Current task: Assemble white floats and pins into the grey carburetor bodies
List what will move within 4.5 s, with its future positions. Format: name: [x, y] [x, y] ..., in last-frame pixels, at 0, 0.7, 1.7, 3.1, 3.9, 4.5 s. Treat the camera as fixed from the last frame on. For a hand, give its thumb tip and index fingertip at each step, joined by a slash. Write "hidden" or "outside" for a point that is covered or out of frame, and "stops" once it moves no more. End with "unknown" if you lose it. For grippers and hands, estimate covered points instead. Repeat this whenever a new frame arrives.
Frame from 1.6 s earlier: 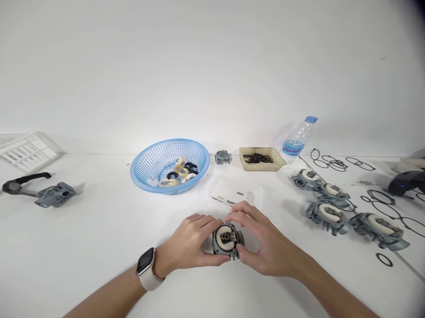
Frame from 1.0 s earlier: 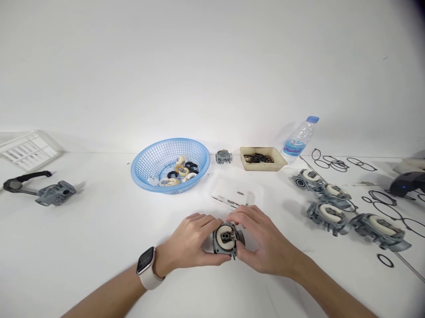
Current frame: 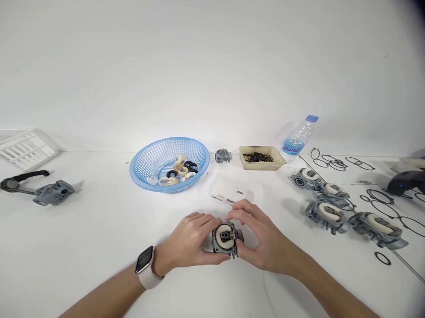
right hand: [243, 243]/[227, 225] [242, 249]/[225, 229] [241, 244]/[228, 232] [242, 246]/[227, 235] stops

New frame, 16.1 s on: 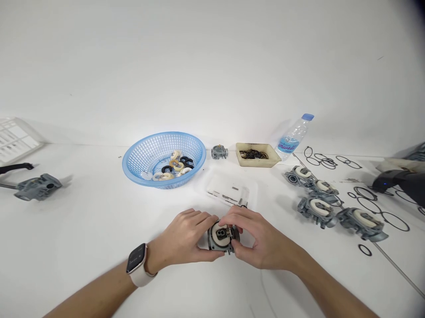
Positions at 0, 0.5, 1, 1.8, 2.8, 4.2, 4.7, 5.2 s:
right hand: [237, 242]/[221, 232] [239, 246]/[220, 233] [238, 244]/[219, 230] [236, 239]/[220, 224] [236, 236]/[228, 224] [238, 237]/[223, 228] [238, 239]/[235, 239] [237, 236]/[232, 235]

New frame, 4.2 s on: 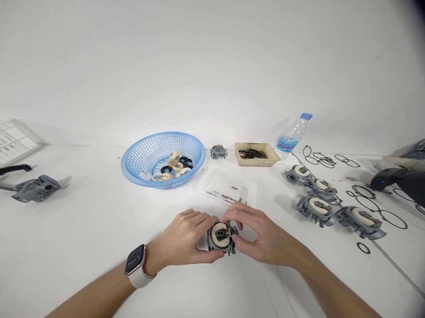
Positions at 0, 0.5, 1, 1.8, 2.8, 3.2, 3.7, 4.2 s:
right hand: [237, 237]/[223, 228] [237, 238]/[235, 239] [236, 235]/[231, 235] [238, 235]/[231, 226] [236, 238]/[232, 232] [239, 244]/[234, 237] stops

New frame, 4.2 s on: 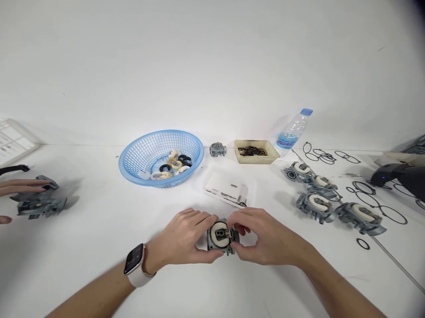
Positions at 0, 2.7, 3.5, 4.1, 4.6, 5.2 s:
grey carburetor body with white float: [221, 237] hidden hidden hidden hidden [421, 237]
grey carburetor body: [41, 205] [178, 231] [222, 229] [224, 229] [226, 227] [223, 230]
left hand: [220, 252]/[219, 226] [180, 208]/[199, 211] [222, 258]/[220, 217] [221, 249]/[219, 221] [223, 250]/[217, 222] [216, 245]/[221, 222]
right hand: [237, 243]/[233, 237] [279, 233]/[277, 200] [225, 243]/[219, 220] [178, 163]/[177, 165] [178, 165]/[182, 162] [232, 211]/[226, 207]

